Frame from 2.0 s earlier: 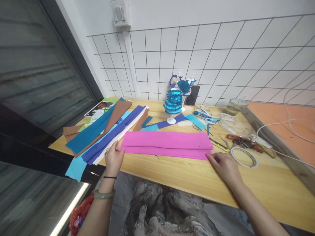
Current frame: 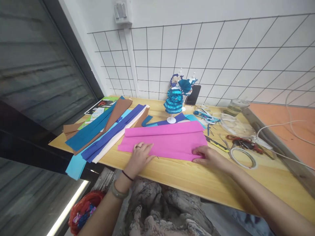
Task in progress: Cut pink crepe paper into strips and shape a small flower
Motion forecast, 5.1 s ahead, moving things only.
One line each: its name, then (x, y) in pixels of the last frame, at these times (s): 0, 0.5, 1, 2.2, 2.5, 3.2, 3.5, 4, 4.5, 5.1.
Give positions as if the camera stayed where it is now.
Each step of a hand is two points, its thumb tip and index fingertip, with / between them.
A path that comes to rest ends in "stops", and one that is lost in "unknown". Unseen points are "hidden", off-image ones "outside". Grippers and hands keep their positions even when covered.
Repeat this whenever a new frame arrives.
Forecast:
left hand: (155, 157)/(154, 146) (141, 152)/(140, 151) (137, 147)/(136, 147) (128, 146)/(128, 137) (128, 145)/(127, 136) (125, 146)/(125, 137) (124, 147)/(124, 137) (125, 147)/(124, 138) (125, 147)/(124, 140) (124, 147)/(122, 140)
right hand: (194, 160)/(195, 157) (205, 157)/(205, 161) (206, 157)/(203, 156) (208, 157)/(210, 149) (209, 158)/(211, 150) (209, 158)/(211, 151) (210, 158)/(210, 152) (161, 165)/(158, 155) (162, 167)/(163, 155) (202, 171)/(205, 161)

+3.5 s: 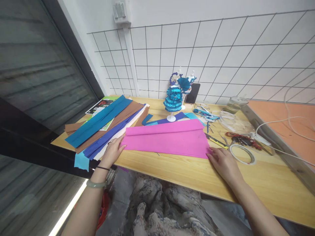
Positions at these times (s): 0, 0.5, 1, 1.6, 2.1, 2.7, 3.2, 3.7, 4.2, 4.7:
left hand: (125, 145)/(125, 135) (125, 145)/(125, 136) (126, 145)/(124, 138) (125, 145)/(123, 138) (179, 167)/(171, 151) (132, 153)/(124, 144) (148, 159)/(144, 145) (149, 159)/(144, 146) (148, 159)/(144, 145) (163, 165)/(162, 151)
right hand: (209, 155)/(209, 149) (162, 162)/(158, 152) (162, 164)/(163, 152) (201, 168)/(205, 157) (201, 168)/(205, 157) (201, 168)/(205, 157) (176, 161)/(174, 158) (166, 158)/(164, 159) (221, 141)/(221, 134) (169, 166)/(169, 153)

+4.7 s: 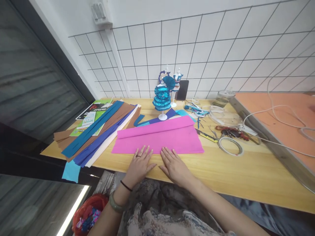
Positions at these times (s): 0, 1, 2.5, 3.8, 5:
yellow-handled thread snips: (207, 136) (207, 136) (207, 136) (214, 135) (219, 158)
left hand: (155, 164)/(154, 150) (155, 162)/(154, 149) (127, 157)/(124, 146) (177, 150)/(175, 146) (189, 152)/(187, 151)
right hand: (161, 165)/(161, 152) (165, 164)/(166, 151) (191, 165)/(195, 151) (221, 140)/(217, 136) (219, 162)/(217, 160)

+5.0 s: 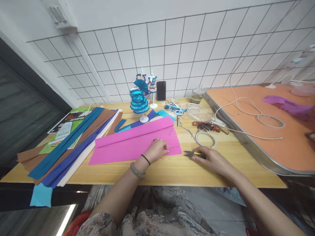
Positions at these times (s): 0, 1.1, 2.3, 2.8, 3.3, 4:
yellow-handled thread snips: (193, 154) (187, 153) (187, 153) (186, 154) (185, 154) (183, 155)
right hand: (194, 158)/(194, 155) (188, 156)/(185, 153) (188, 156)/(186, 153) (188, 157)/(186, 153) (185, 156)/(183, 153) (183, 158)/(181, 153)

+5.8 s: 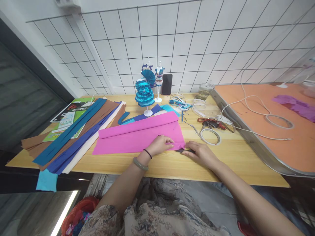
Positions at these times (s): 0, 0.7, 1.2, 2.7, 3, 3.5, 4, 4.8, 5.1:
yellow-handled thread snips: (184, 150) (183, 150) (181, 151) (179, 150) (177, 151) stops
left hand: (174, 146)/(174, 145) (174, 146)/(175, 145) (174, 146)/(174, 144) (163, 146)/(166, 139) stops
right hand: (185, 153)/(183, 149) (183, 153)/(181, 149) (180, 153)/(179, 148) (178, 153)/(177, 149) (176, 153)/(176, 149) stops

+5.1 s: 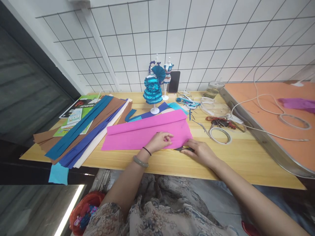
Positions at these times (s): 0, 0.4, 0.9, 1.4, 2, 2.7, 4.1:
yellow-handled thread snips: (184, 149) (183, 148) (181, 149) (180, 149) (179, 149) (178, 150) (174, 150)
left hand: (172, 144)/(174, 138) (172, 144)/(174, 138) (172, 144)/(174, 138) (172, 144)/(174, 138) (172, 143)/(174, 137) (164, 146)/(162, 141) (163, 146)/(162, 140)
right hand: (184, 151)/(183, 148) (183, 151)/(182, 148) (180, 151)/(180, 148) (180, 152)/(179, 148) (178, 151)/(178, 148) (178, 152)/(177, 148) (174, 152)/(173, 148)

